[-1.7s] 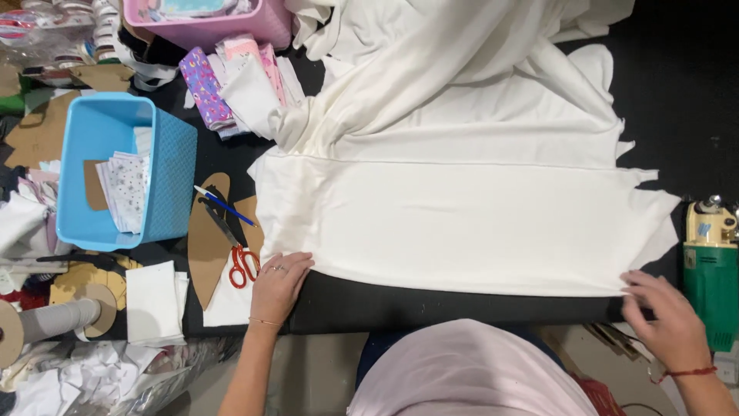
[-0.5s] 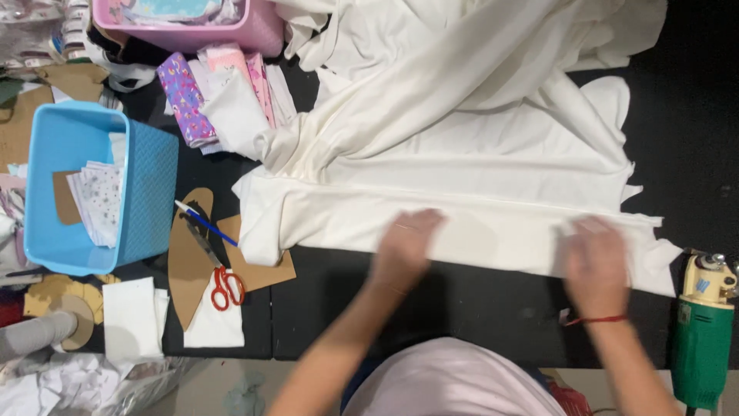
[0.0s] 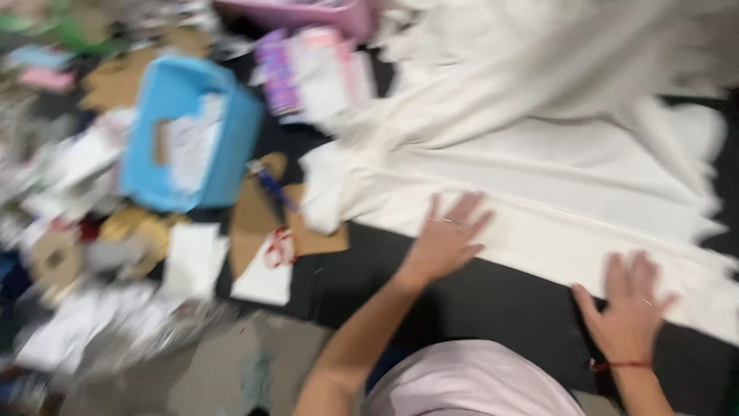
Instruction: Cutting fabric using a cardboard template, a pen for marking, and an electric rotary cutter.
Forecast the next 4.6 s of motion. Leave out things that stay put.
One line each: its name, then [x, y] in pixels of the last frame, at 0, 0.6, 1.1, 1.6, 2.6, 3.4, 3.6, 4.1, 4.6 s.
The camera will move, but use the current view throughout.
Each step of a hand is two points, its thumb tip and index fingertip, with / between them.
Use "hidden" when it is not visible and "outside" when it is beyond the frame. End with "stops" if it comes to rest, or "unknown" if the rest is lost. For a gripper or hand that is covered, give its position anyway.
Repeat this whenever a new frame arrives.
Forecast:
large white fabric: [525, 162] [525, 162] [525, 162] [525, 162] [533, 164] [525, 186] [526, 190] [532, 186] [537, 174]
rectangular cardboard template: [316, 229] [312, 227] [318, 239] [490, 289] [582, 370] stops
left hand: [480, 248]/[490, 214] [321, 242]/[279, 228] [303, 249]/[294, 238] [476, 281]/[492, 267] [393, 175]/[395, 168] [316, 287]/[343, 283] [358, 222]/[373, 210] [346, 183]/[345, 178] [353, 136]/[350, 134]
right hand: [576, 289]/[616, 255] [557, 285]/[584, 251] [566, 307]/[585, 278] [541, 306]/[551, 275] [712, 287]/[728, 268] [654, 382]/[651, 370] [682, 311]/[681, 309] [704, 291]/[712, 289] outside

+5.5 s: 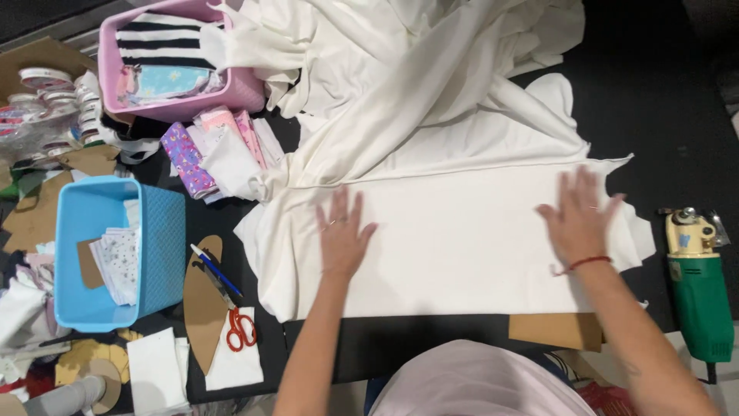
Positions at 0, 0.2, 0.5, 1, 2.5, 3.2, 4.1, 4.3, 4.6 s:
large white fabric: [430, 168] [427, 166] [425, 169] [434, 168] [418, 146] [411, 138] stops
rectangular cardboard template: [554, 328] [554, 328] [554, 328] [554, 328] [554, 328] [548, 317] [533, 205] [537, 202] [538, 202]
left hand: [377, 224]/[361, 194] [353, 279]/[348, 252] [323, 323]/[318, 310] [296, 293]/[295, 292] [362, 194]/[370, 182] [430, 238]/[417, 203] [500, 211]/[490, 188] [506, 214]/[496, 188] [512, 219]/[495, 182]
right hand: [537, 205]/[562, 176] [596, 252]/[604, 225] [604, 321]/[595, 302] [625, 280]/[615, 272] [559, 172]/[567, 161] [568, 318]/[578, 281] [573, 207]/[582, 191] [579, 203]/[583, 190] [581, 201]/[583, 188]

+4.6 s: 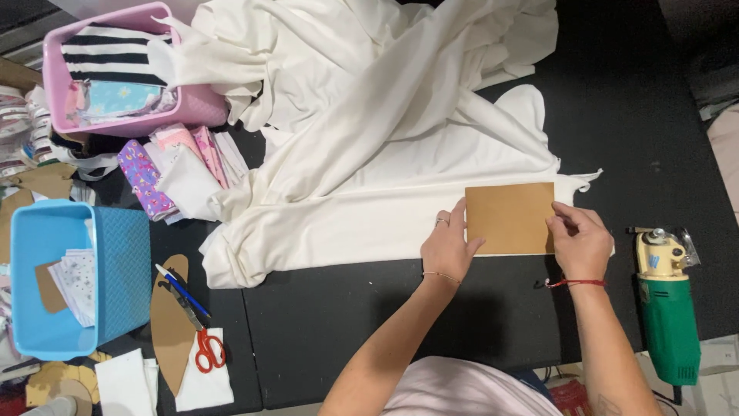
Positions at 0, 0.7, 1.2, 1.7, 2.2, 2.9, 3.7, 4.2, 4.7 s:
blue and white pen: [182, 291] [182, 291] [182, 291] [177, 280] [387, 279] [599, 218] [623, 236] [521, 176] [502, 198]
left hand: [481, 239]/[464, 200] [480, 241]/[460, 190] [413, 255]/[415, 232] [195, 279]/[180, 292] [375, 294]/[384, 293] [543, 235]/[546, 194] [534, 234]/[537, 211] [521, 242]/[527, 214] [519, 253]/[523, 238]
right hand: [553, 219]/[555, 205] [546, 220]/[546, 200] [533, 237]/[530, 220] unknown

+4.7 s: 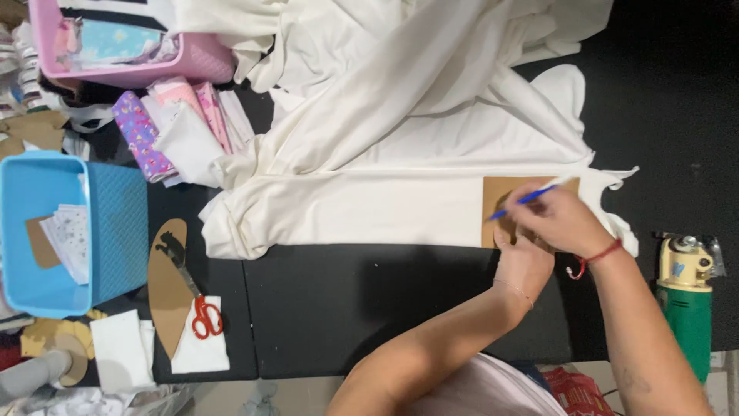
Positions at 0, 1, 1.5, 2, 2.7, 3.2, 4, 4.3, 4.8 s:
rectangular cardboard template: [529, 211] [527, 215] [525, 216] [433, 219] [436, 216] [432, 217] stops
blue and white pen: [529, 198] [490, 178] [594, 198] [567, 209] [559, 212] [492, 234] [528, 184] [439, 196] [385, 161]
left hand: [533, 253]/[539, 239] [528, 246]/[536, 230] [480, 237]/[481, 212] [408, 212]/[390, 190] [408, 214]/[392, 181] [430, 219]/[434, 204] [435, 227]/[440, 199] [448, 231]/[446, 210] [445, 236]/[445, 208]
right hand: [515, 205]/[514, 216] [480, 186]/[485, 195] [589, 218]/[575, 211] [551, 223]/[549, 217] [534, 206]/[526, 209] [477, 229]/[469, 207] [503, 178]/[504, 179] [424, 206]/[426, 202] [365, 192]/[377, 187]

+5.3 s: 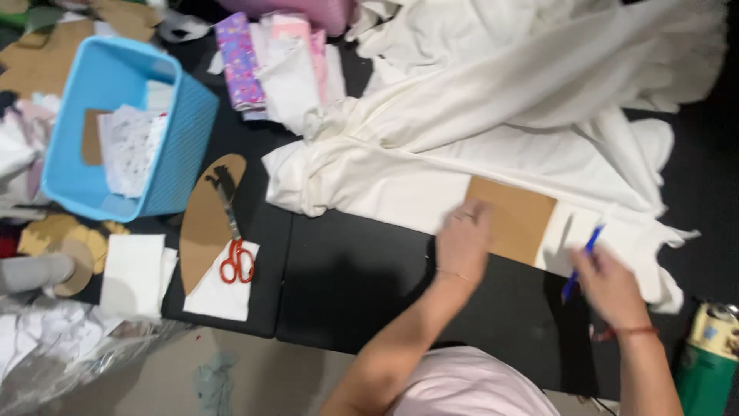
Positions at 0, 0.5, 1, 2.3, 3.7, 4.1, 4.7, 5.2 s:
rectangular cardboard template: [508, 221] [472, 262] [353, 277] stops
blue and white pen: [583, 260] [583, 326] stops
green electric rotary cutter: [709, 367] [727, 384] [687, 396] [435, 273] [556, 367] [554, 336] [563, 282] [618, 272]
left hand: [485, 237]/[486, 209] [435, 248]/[428, 241] [383, 247]/[390, 236] [444, 219]/[448, 178] [468, 240]/[485, 203] [518, 283]/[533, 254] [515, 284]/[528, 254] [516, 285]/[527, 268]
right hand: [572, 253]/[578, 271] [689, 366]/outside [696, 391]/[685, 373] [412, 268]/[445, 274] [533, 362]/[547, 352] [520, 323]/[548, 325] [544, 269]/[548, 273] [601, 279]/[606, 256]

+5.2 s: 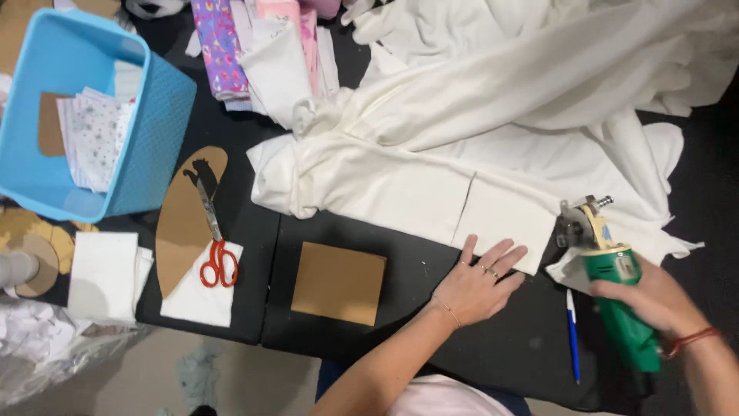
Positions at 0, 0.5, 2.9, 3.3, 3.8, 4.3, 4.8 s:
large white fabric: [479, 127] [479, 127] [479, 127] [479, 127] [505, 124] [498, 131] [498, 131]
green electric rotary cutter: [615, 283] [633, 219] hidden outside [646, 391] [644, 364] [656, 337]
left hand: [509, 292]/[521, 275] [511, 288]/[522, 271] [407, 332]/[426, 328] [548, 318]/[574, 313] [562, 262]/[565, 251] [607, 306]/[621, 289] [605, 305]/[617, 289]
right hand: [596, 287]/[601, 262] [634, 250]/[617, 211] unknown

